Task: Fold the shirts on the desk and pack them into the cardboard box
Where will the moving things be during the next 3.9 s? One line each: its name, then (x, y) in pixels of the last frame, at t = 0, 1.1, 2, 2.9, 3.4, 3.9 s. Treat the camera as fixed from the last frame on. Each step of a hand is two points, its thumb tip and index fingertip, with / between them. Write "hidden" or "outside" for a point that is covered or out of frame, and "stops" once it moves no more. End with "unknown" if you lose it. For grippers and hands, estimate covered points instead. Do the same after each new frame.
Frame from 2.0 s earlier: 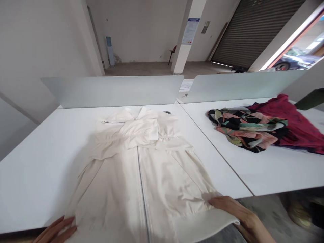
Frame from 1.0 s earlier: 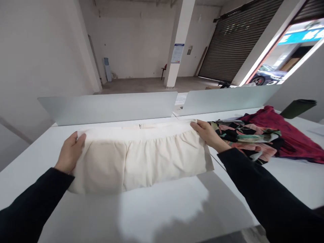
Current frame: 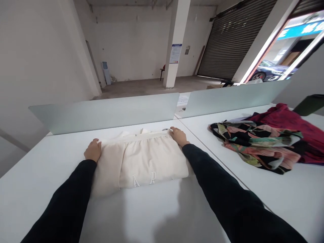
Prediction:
cream zip-up jacket: (141, 162) (137, 163) (137, 168) (138, 165) (138, 165) (142, 166)
left hand: (100, 141)/(98, 140) (75, 180)/(76, 183) (76, 175)/(77, 179) unknown
right hand: (172, 132)/(171, 129) (202, 152)/(202, 159) (204, 149)/(202, 155) (195, 147)/(194, 150) (196, 147)/(193, 150) (191, 149)/(190, 143)

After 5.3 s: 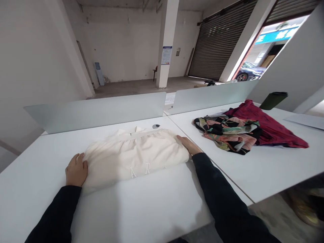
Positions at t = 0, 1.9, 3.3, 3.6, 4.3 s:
cream zip-up jacket: (135, 157) (116, 156) (104, 161) (106, 165) (109, 164)
left hand: (84, 160)/(82, 154) (135, 169)/(133, 158) (89, 184)/(86, 171) (88, 185)/(89, 173) (40, 196)/(31, 189)
right hand: (177, 136)/(175, 140) (115, 123)/(120, 122) (88, 197)/(79, 186) (104, 166)/(104, 166) (126, 145)/(131, 142)

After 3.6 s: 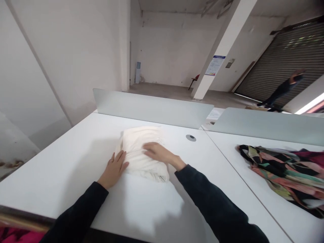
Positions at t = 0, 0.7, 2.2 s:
cream zip-up jacket: (143, 153) (142, 152) outside
left hand: (126, 163)/(127, 153) (100, 155)/(91, 147) unknown
right hand: (144, 152)/(142, 152) (163, 142)/(165, 141) (82, 194)/(73, 197)

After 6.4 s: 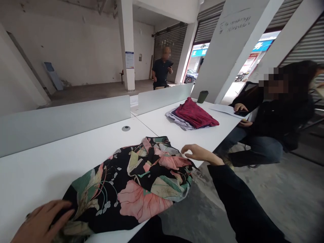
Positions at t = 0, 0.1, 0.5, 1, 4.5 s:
black floral shirt: (134, 186) (135, 186) (138, 183) (139, 182) (92, 193)
right hand: (186, 155)/(181, 155) (177, 145)/(174, 145) (161, 144)/(159, 143) (163, 149)/(155, 139) (99, 113)/(102, 114)

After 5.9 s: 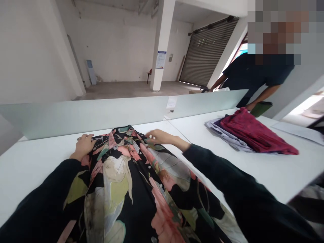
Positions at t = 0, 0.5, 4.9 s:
black floral shirt: (133, 188) (137, 208) hidden
left hand: (95, 141)/(93, 136) (102, 185)/(104, 171) unknown
right hand: (147, 143)/(146, 139) (197, 210)/(184, 193) outside

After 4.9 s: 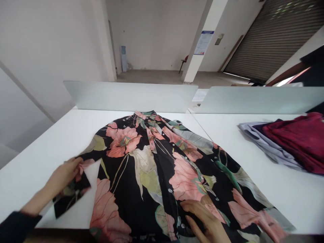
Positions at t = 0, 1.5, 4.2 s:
right hand: (187, 214)/(182, 211) (203, 190)/(197, 178) unknown

